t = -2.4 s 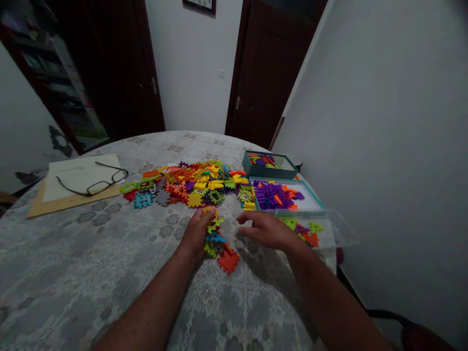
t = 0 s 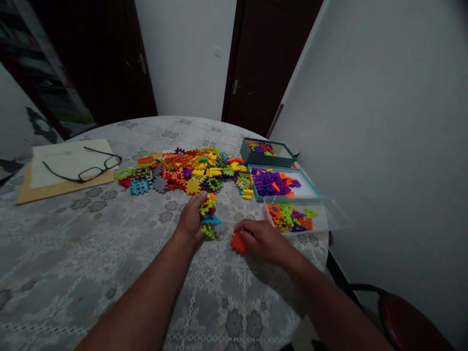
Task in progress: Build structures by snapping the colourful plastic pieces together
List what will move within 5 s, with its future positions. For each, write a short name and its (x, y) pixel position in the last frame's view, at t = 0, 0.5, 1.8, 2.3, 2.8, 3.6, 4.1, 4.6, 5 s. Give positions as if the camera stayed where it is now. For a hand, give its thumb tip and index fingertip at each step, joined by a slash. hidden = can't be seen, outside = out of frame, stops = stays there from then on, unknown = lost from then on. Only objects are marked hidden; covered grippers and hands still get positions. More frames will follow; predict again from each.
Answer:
handful of mixed flat plastic pieces: (208, 215) (208, 217) (206, 215) (208, 213) (214, 216) (215, 220) (205, 214) (199, 211) (203, 207)
orange square toothed piece: (240, 242) (264, 148) hidden hidden hidden hidden hidden hidden hidden
blue triangular piece: (211, 220) (211, 221) (214, 217) (285, 194) (285, 207) (284, 227) stops
lime green toothed piece: (206, 207) (207, 209) (202, 204) (206, 207) (216, 210) (221, 216) hidden hidden hidden
lime green triangular piece: (208, 231) (207, 232) (206, 230) (208, 231) (210, 234) (211, 238) (208, 235) (207, 231) (217, 227)
left hand: (208, 193)/(207, 197) (210, 194)/(206, 198) (197, 192)/(204, 200) (208, 193)/(207, 196) (218, 195)/(214, 199) (213, 193)/(214, 204) (200, 196)/(207, 199) (189, 194)/(200, 196) (195, 198)/(203, 195)
right hand: (243, 230)/(235, 230) (265, 152)/(267, 149) (216, 221)/(214, 213) (282, 198)/(276, 194) (271, 198)/(266, 194) (230, 211)/(230, 211) (287, 202)/(285, 205) (218, 234)/(215, 234) (225, 228)/(219, 219)

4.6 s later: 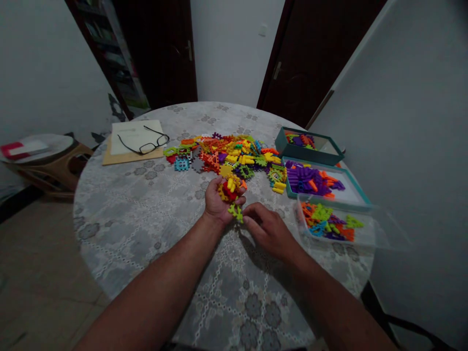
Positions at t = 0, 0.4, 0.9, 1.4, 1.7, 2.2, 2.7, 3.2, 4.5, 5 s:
handful of mixed flat plastic pieces: (231, 193) (234, 190) (239, 193) (244, 197) (242, 200) (245, 202) (244, 206) (246, 203) (241, 205) (238, 201)
lime green triangular piece: (236, 213) (247, 212) (319, 208) hidden hidden hidden hidden hidden hidden hidden
small yellow tube block: (231, 184) (234, 186) (241, 193) (246, 198) (247, 200) (249, 204) (265, 194) (282, 184) hidden (302, 173)
yellow square frame piece: hidden hidden (249, 186) (254, 191) (253, 189) (253, 192) (254, 195) (254, 197) (282, 175) (296, 137)
red gear piece: (230, 193) (232, 194) (235, 196) (238, 201) (241, 203) (243, 203) (243, 208) (242, 206) (243, 208) (239, 201)
left hand: (224, 175)/(233, 179) (229, 180)/(236, 179) (236, 182)/(247, 179) (243, 186)/(257, 186) (247, 188)/(251, 189) (252, 193)/(255, 191) (254, 196)/(256, 194) (252, 195)/(257, 195) (249, 190)/(254, 194) (245, 192)/(247, 187)
right hand: (247, 218)/(245, 218) (255, 214)/(249, 204) (329, 204)/(323, 207) (276, 202)/(269, 191) (248, 211)/(242, 195) (245, 211)/(244, 197) (248, 211)/(246, 201) (287, 186)/(286, 181) (289, 177)/(287, 179) (296, 143)/(294, 141)

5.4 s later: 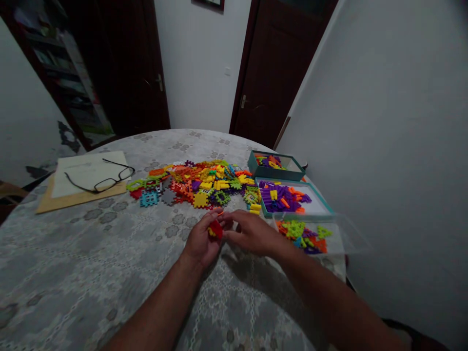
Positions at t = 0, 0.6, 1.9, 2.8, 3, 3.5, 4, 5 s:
red gear piece: (216, 229) (230, 222) (236, 218) (231, 220) (236, 218) (273, 162) hidden hidden
yellow toothed frame piece: (211, 233) (219, 230) hidden (223, 235) (224, 232) (226, 230) (226, 227) (273, 164)
left hand: (217, 215)/(219, 210) (219, 208)/(225, 217) (232, 220)/(231, 220) (226, 216)/(228, 220) (226, 227)/(226, 218) (229, 221)/(228, 220) (229, 217)/(229, 214) (230, 219)/(228, 223)
right hand: (226, 233)/(219, 224) (233, 224)/(232, 222) (240, 220)/(242, 213) (241, 221)/(239, 221) (247, 219)/(243, 220) (272, 167)/(269, 164) (235, 224)/(228, 215) (264, 174)/(262, 172)

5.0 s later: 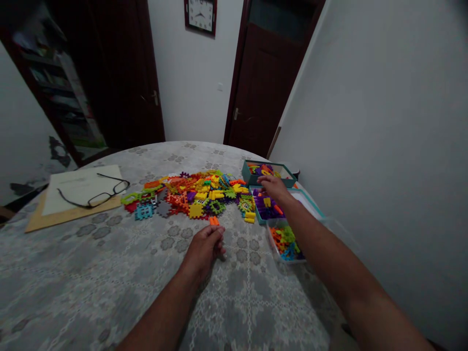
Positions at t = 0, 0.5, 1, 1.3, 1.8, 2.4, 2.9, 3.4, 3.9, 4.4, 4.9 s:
orange tube block: (214, 222) (214, 222) (214, 222) (214, 222) (211, 221) (207, 219) (197, 225) (195, 224) (187, 223) (180, 220) (176, 217)
handful of tube blocks and gears: hidden hidden (201, 192) (203, 204) (204, 214) (214, 222) (212, 230) (214, 230) (211, 230) (207, 229) (199, 228)
dark yellow frame piece: hidden hidden hidden hidden hidden hidden (223, 214) (229, 211) (228, 207) (227, 206) (233, 200)
short yellow tube block: hidden hidden hidden hidden hidden hidden hidden hidden (204, 225) (198, 221) (195, 217)
purple tube block: hidden hidden hidden (189, 206) (183, 213) (177, 223) stops
left hand: (225, 227)/(224, 231) (198, 219)/(185, 207) (213, 233)/(194, 213) (213, 234)/(194, 213) (204, 234)/(195, 210) (210, 230)/(207, 212) (214, 219)/(205, 209) (214, 221)/(205, 212) (205, 220)/(198, 214) (198, 218)/(192, 211) (196, 215)/(189, 208)
right hand: (258, 182)/(256, 180) (217, 192)/(219, 187) (195, 182)/(200, 180) (197, 194)/(202, 191) (204, 213)/(204, 209) (217, 217)/(216, 217) (217, 218)/(209, 214) (223, 215)/(216, 212) (227, 211)/(225, 206) (228, 208)/(227, 206) (230, 204)/(233, 195)

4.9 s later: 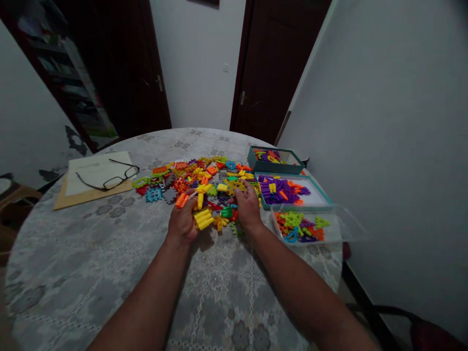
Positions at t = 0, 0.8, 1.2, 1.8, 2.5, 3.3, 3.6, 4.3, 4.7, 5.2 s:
orange tube block: (182, 200) (188, 201) (192, 202) (197, 202) (197, 201) (200, 204) (203, 205) (203, 205) (197, 202) (193, 202)
handful of tube blocks and gears: (204, 211) (208, 215) (211, 217) (212, 221) (211, 220) (213, 224) (214, 226) (214, 226) (210, 221) (208, 220)
dark yellow frame piece: (237, 185) (263, 154) hidden hidden hidden hidden hidden hidden hidden hidden
yellow branched tube block: (204, 189) (211, 191) (216, 191) (227, 190) (280, 181) (285, 193) stops
grey gear piece: hidden hidden hidden hidden hidden (236, 205) (235, 203) (234, 198) (256, 176) hidden
short yellow tube block: (200, 201) (206, 204) (210, 206) (213, 207) (212, 206) (216, 209) (218, 211) (218, 211) (212, 205) (210, 204)
right hand: (234, 189)/(237, 181) (264, 155)/(267, 147) (224, 186)/(223, 181) (232, 192)/(234, 188) (283, 182)/(282, 177) (233, 202)/(228, 192) (229, 206)/(221, 199) (238, 198)/(233, 190) (255, 176)/(253, 176) (246, 190)/(243, 187)

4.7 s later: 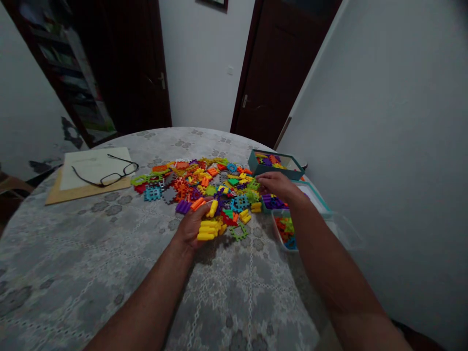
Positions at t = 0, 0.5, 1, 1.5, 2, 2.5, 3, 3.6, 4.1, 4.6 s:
orange tube block: (198, 204) (195, 204) (197, 205) (200, 205) (205, 207) (214, 212) (210, 210) (212, 211) (210, 209) hidden
handful of tube blocks and gears: (210, 224) (208, 223) (210, 225) (212, 227) (213, 233) (217, 240) (217, 236) (218, 239) (218, 240) hidden
red triangular piece: (226, 220) (224, 217) (232, 217) (284, 209) (295, 225) (307, 243) stops
short yellow tube block: (213, 208) (211, 207) (213, 209) (216, 211) (220, 215) (227, 223) (225, 218) (223, 222) (228, 216) (231, 214)
right hand: (257, 180)/(255, 179) (248, 193)/(245, 191) (233, 217)/(231, 211) (291, 209)/(286, 206) (287, 206)/(283, 201) (253, 213)/(248, 199) (299, 211)/(296, 207) (231, 230)/(220, 221) (240, 223)/(234, 218) (235, 222)/(234, 218)

